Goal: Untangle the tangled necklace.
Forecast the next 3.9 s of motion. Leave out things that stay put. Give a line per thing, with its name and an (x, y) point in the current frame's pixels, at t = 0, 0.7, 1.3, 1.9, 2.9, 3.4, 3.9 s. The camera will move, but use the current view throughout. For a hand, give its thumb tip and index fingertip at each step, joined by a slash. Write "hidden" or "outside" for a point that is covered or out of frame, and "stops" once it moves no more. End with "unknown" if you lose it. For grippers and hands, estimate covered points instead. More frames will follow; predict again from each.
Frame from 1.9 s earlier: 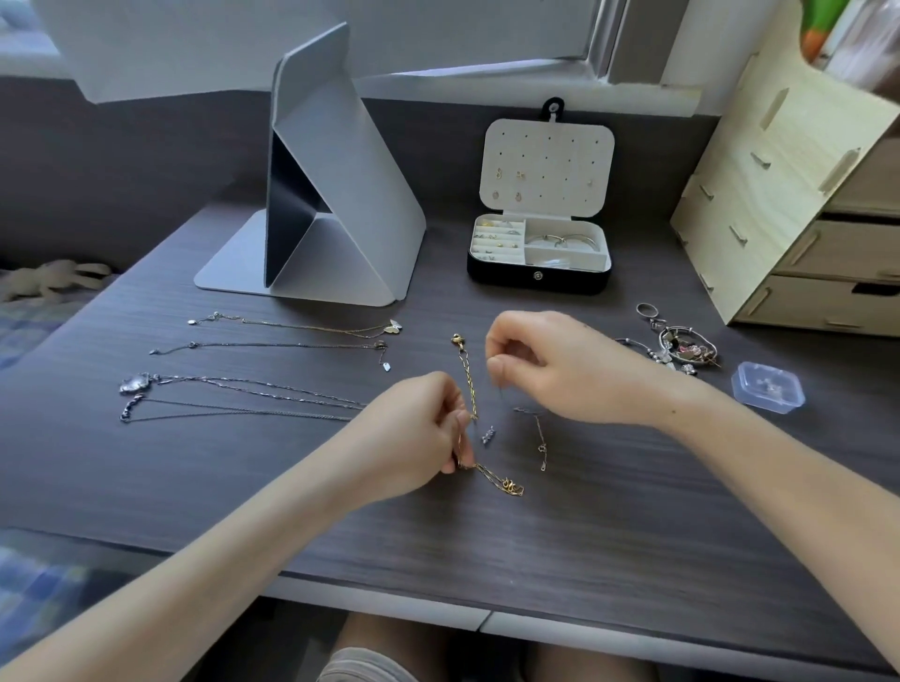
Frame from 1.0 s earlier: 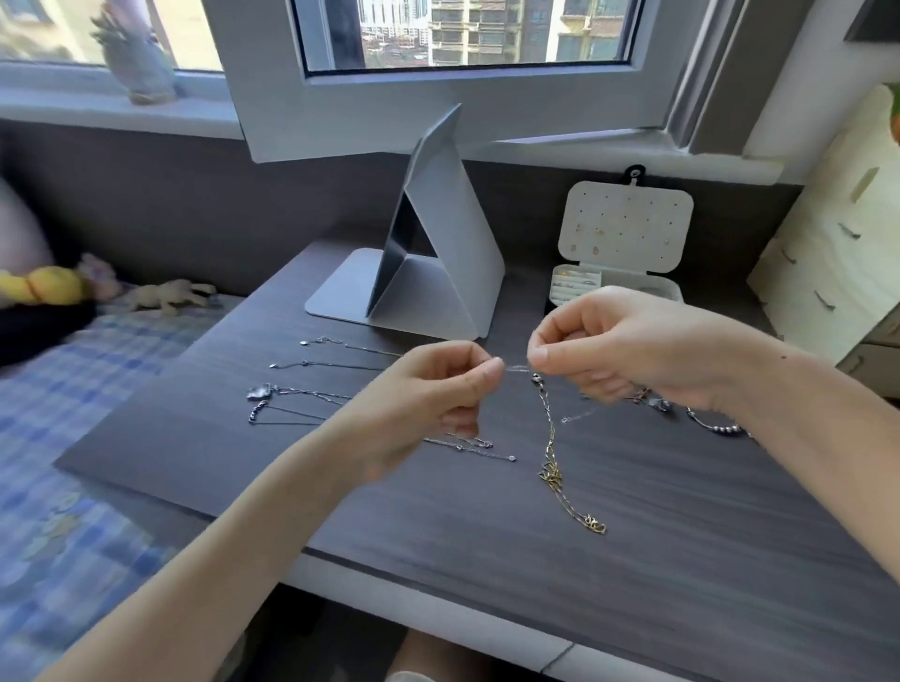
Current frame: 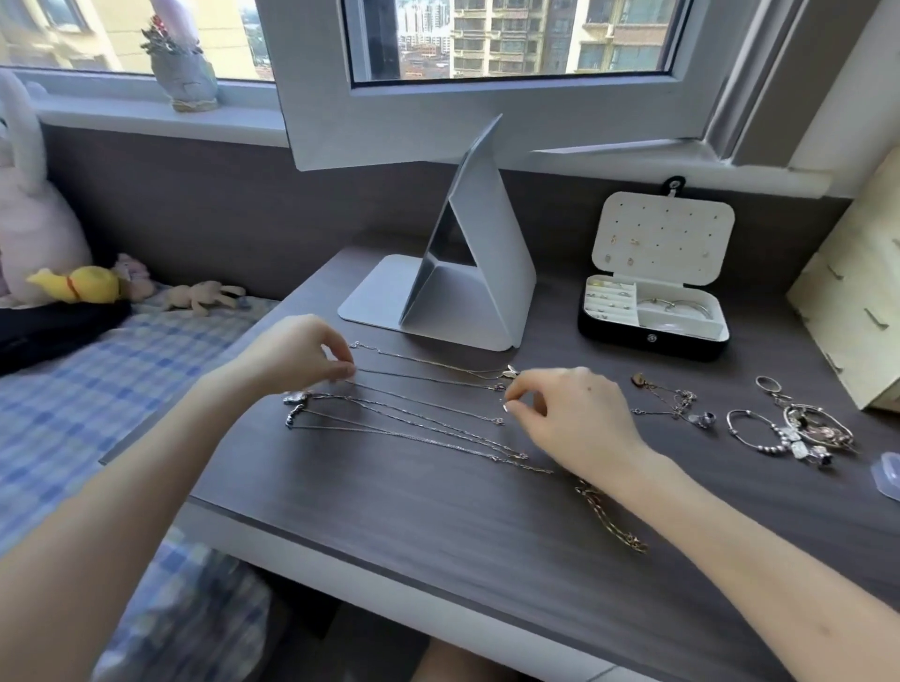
thick gold chain necklace: (598, 506) (594, 479) (725, 346) (411, 470) (367, 470) stops
tangled rose-gold and silver pendant necklaces: (679, 404) (679, 404) (679, 404) (679, 404) (686, 404) (702, 426) (690, 444)
left hand: (358, 369)/(348, 373) (591, 408)/(604, 417) (632, 388)/(620, 410) (320, 435)/(298, 440) (660, 399)/(662, 389) (676, 431)/(662, 439) (656, 434)/(662, 430)
right hand: (507, 388)/(500, 390) (627, 503)/(643, 515) (828, 274)/(857, 262) (512, 471)/(499, 476) (700, 423)/(712, 414) (706, 478)/(714, 482) (691, 414)/(698, 420)

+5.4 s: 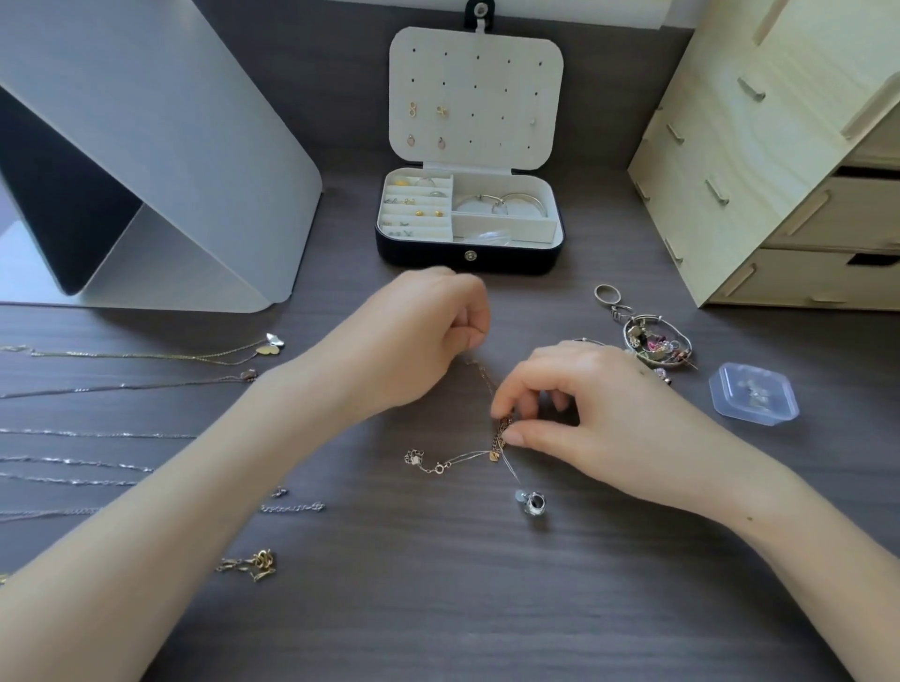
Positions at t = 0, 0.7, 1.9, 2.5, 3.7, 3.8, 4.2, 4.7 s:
tangled rose-gold and silver pendant necklaces: (498, 439) (520, 418) (521, 417) (526, 417) (532, 406) stops
left hand: (472, 327)/(478, 332) (556, 300)/(561, 297) (496, 383)/(488, 403) (489, 388)/(492, 378) (510, 375)/(515, 393) (512, 376)/(517, 392) (505, 370)/(512, 390) (499, 374)/(508, 393)
right hand: (494, 437)/(493, 424) (519, 479)/(542, 466) (518, 392)/(529, 402) (545, 399)/(533, 395) (562, 397)/(528, 382) (565, 401)/(535, 392) (532, 430)/(516, 417) (552, 421)/(564, 428)

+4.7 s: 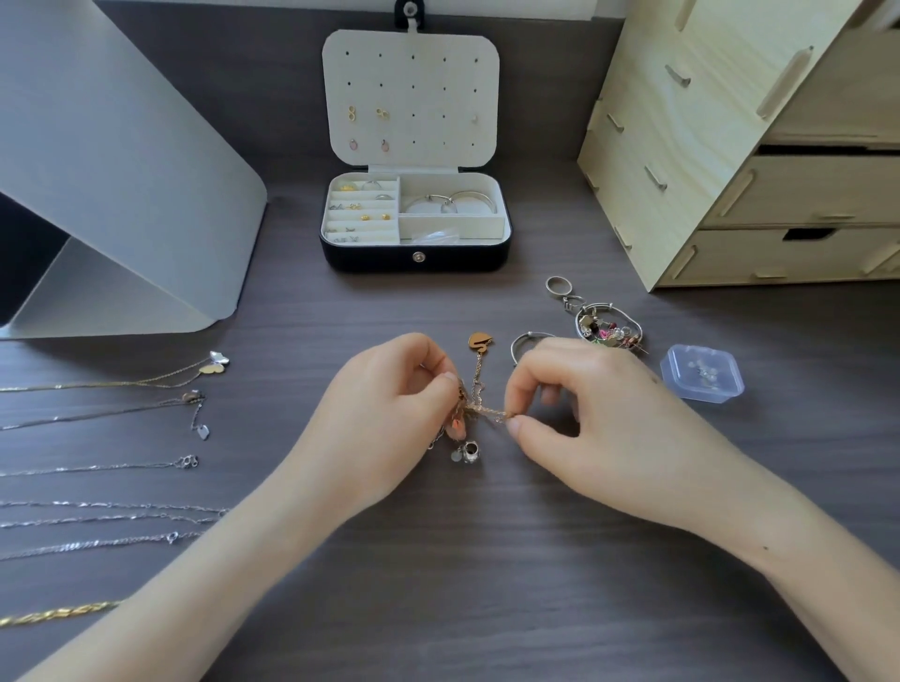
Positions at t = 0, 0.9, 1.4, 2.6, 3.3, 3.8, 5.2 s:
tangled rose-gold and silver pendant necklaces: (471, 409) (473, 401) (476, 420) (485, 432) (483, 446) (480, 446) (456, 416)
left hand: (449, 374)/(457, 393) (455, 371)/(467, 385) (455, 411)/(465, 401) (474, 413)/(466, 434) (464, 470)/(478, 461) (465, 475)/(474, 484) (471, 422)/(460, 423)
right hand: (504, 417)/(512, 423) (494, 375)/(492, 377) (523, 371)/(526, 367) (506, 423)/(514, 425) (451, 415)/(459, 421) (455, 420)/(472, 422) (443, 349)/(426, 354)

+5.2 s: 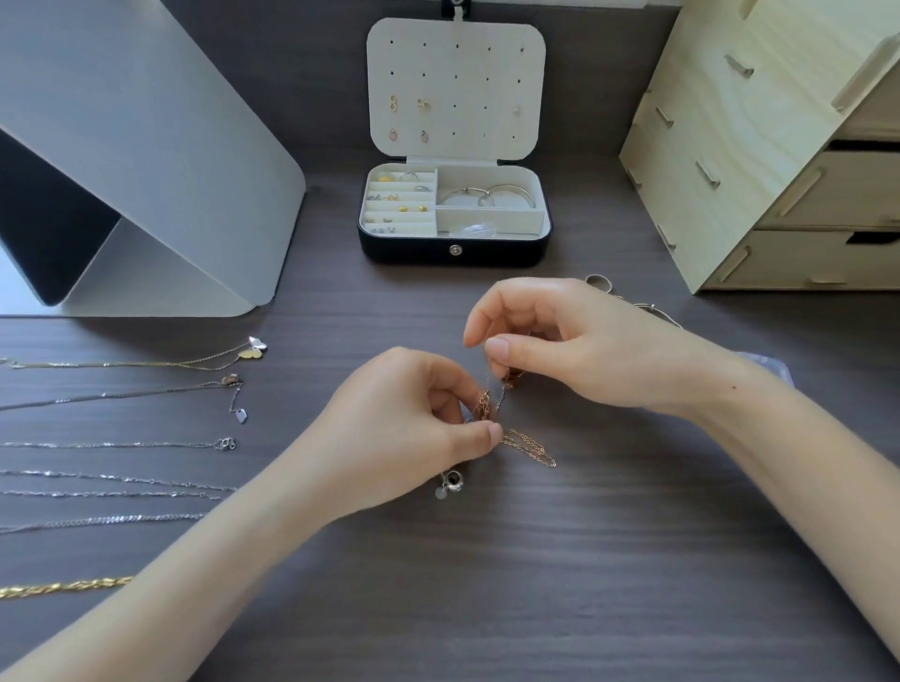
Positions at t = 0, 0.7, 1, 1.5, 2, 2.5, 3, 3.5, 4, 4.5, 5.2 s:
tangled rose-gold and silver pendant necklaces: (491, 413) (479, 419) (483, 412) (485, 414) (478, 416) (495, 405) (490, 401) (496, 418) (491, 426) (478, 432) (485, 438)
left hand: (506, 420)/(495, 420) (478, 399)/(487, 430) (483, 400)/(490, 424) (475, 401)/(489, 424) (462, 402)/(491, 417) (456, 375)/(448, 401) (462, 388)/(442, 412) (473, 399)/(462, 420) (463, 393)/(458, 415) (456, 398)/(452, 420) (455, 400)/(453, 418)
right hand: (480, 344)/(464, 348) (480, 407)/(487, 413) (482, 407)/(501, 406) (497, 398)/(501, 396) (471, 403)/(489, 418) (500, 401)/(519, 397) (530, 374)/(529, 371) (549, 393)/(547, 381) (518, 401)/(516, 372) (539, 415)/(520, 390) (558, 433)/(562, 444)

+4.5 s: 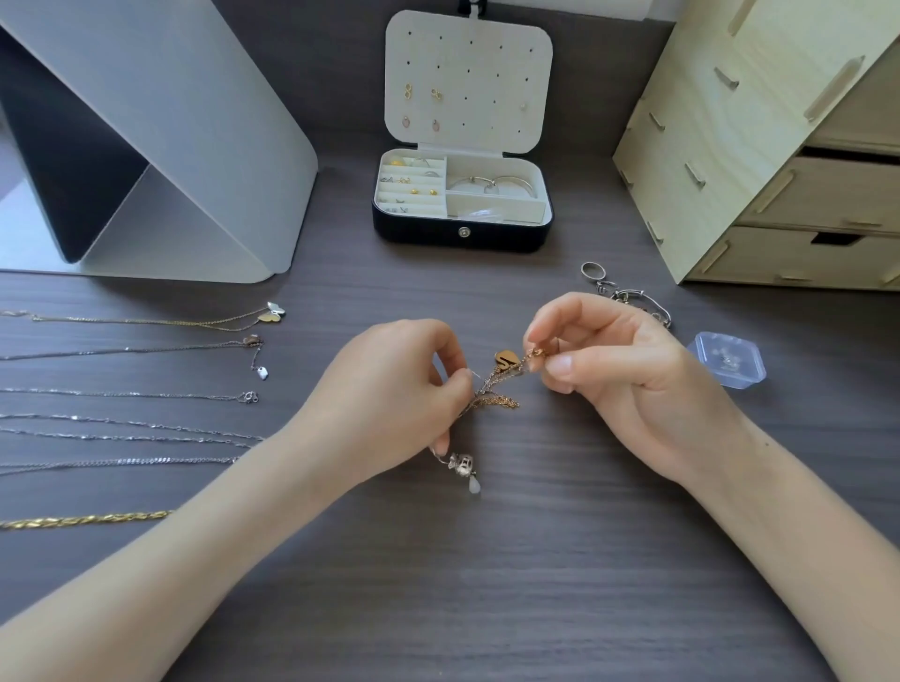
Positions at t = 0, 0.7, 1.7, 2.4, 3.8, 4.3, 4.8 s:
tangled rose-gold and silver pendant necklaces: (489, 389) (494, 396) (491, 400) (482, 394) (503, 390) stops
left hand: (466, 363)/(463, 381) (466, 364)/(464, 380) (466, 364)/(462, 381) (473, 351)/(470, 367) (467, 353)/(465, 368) (485, 362)/(499, 357) (511, 364)/(507, 383)
right hand: (546, 373)/(533, 346) (561, 391)/(566, 397) (544, 424)/(545, 430) (490, 387)/(492, 399) (517, 364)/(510, 370) (521, 354)/(511, 364) (519, 348)/(517, 363)

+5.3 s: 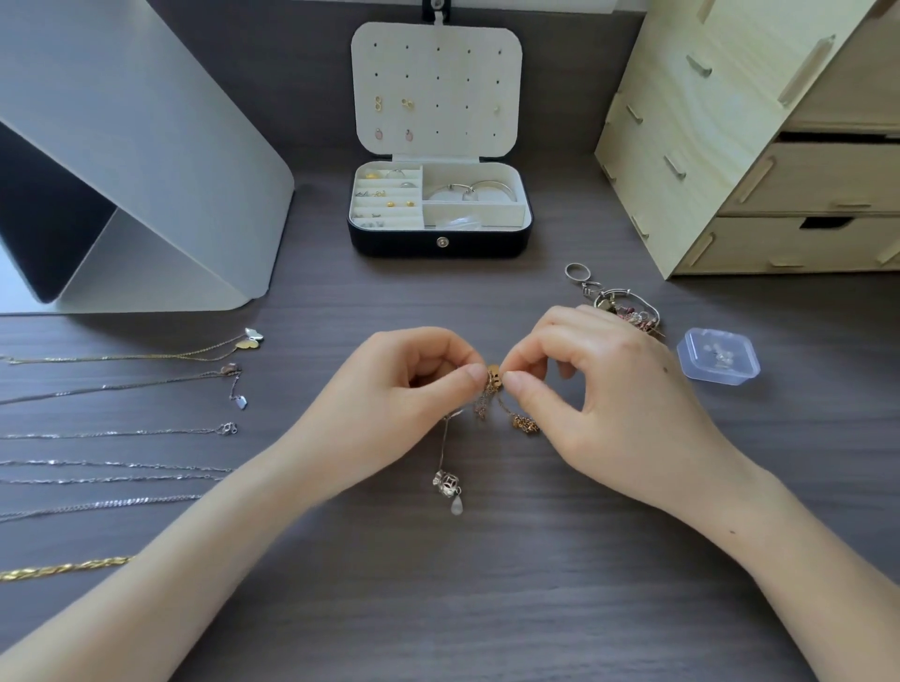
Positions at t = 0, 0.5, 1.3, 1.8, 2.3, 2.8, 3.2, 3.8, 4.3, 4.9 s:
tangled rose-gold and silver pendant necklaces: (492, 389) (488, 394) (482, 400) (497, 447) (502, 461) (503, 456) (502, 444) (530, 475) (516, 471) (505, 445)
left hand: (496, 368)/(490, 383) (496, 373)/(496, 386) (493, 363)/(490, 392) (483, 462)/(481, 411) (378, 550)/(428, 548) (443, 430)/(453, 450) (481, 433)/(470, 436) (464, 466)/(529, 454) (446, 482)/(504, 430) (453, 484)/(494, 406)
right hand: (510, 369)/(506, 383) (495, 388)/(494, 401) (487, 396)/(482, 396) (561, 460)/(557, 471) (600, 460)/(605, 479) (557, 432)/(557, 436) (476, 391)/(492, 380) (616, 528)/(632, 495) (576, 558)/(598, 537) (549, 581)/(565, 556)

